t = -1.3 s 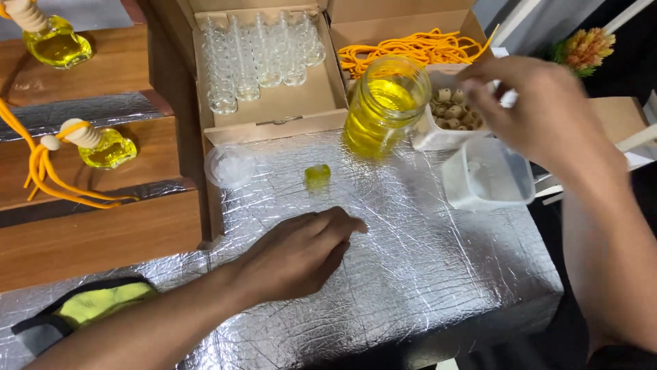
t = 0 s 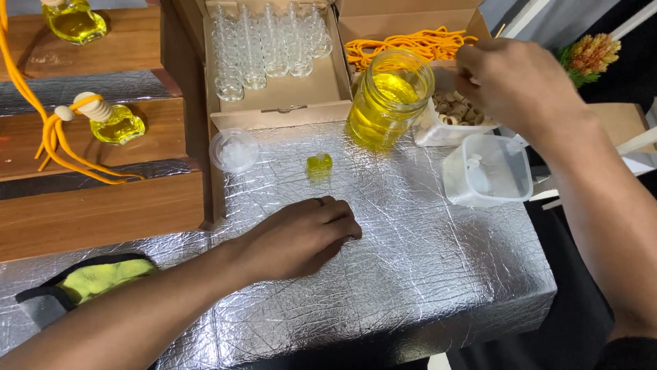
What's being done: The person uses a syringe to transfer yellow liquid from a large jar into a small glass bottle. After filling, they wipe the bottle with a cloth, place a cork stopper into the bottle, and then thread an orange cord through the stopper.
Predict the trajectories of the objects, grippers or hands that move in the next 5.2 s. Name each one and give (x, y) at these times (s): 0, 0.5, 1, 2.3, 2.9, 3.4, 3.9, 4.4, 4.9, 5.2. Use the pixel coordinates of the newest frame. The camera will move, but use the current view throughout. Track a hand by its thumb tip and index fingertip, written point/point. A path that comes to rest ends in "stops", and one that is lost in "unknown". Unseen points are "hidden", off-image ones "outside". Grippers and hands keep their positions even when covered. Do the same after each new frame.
small wooden stopper cap: hidden (354, 200) (347, 203) (350, 207) (327, 171) (317, 158) (329, 176) (331, 179) (330, 180) (336, 179)
orange cord: hidden hidden hidden outside (386, 165) (358, 178) (354, 191) stops
left hand: (345, 242)/(356, 237) (352, 210)/(367, 205) (351, 215)/(355, 211) (357, 220)/(361, 209) (326, 186)/(335, 157) (320, 171)/(328, 146) (334, 191)/(335, 166) (336, 192)/(338, 169) (339, 196)/(335, 173) (338, 193)/(336, 166)
right hand: (459, 83)/(474, 79) (369, 228)/(350, 209) (440, 49)/(444, 54) outside (355, 239)/(356, 244) (345, 229)/(342, 221) (367, 192)/(369, 186) (364, 194)/(366, 184) (360, 191)/(363, 181) (358, 188)/(360, 180)

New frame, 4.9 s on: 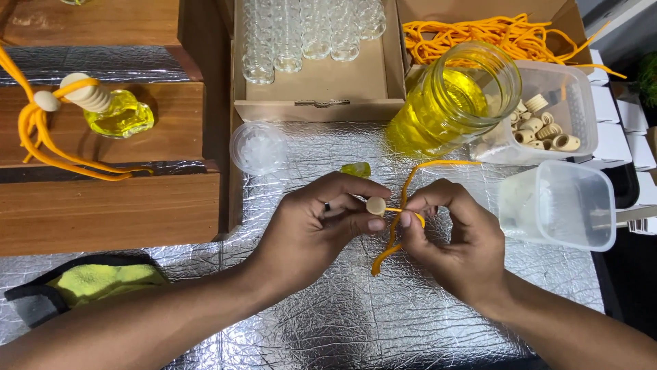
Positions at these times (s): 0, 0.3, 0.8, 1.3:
right hand: (406, 218)/(412, 207) (405, 214)/(408, 204) (398, 213)/(389, 198) (398, 210)/(391, 198)

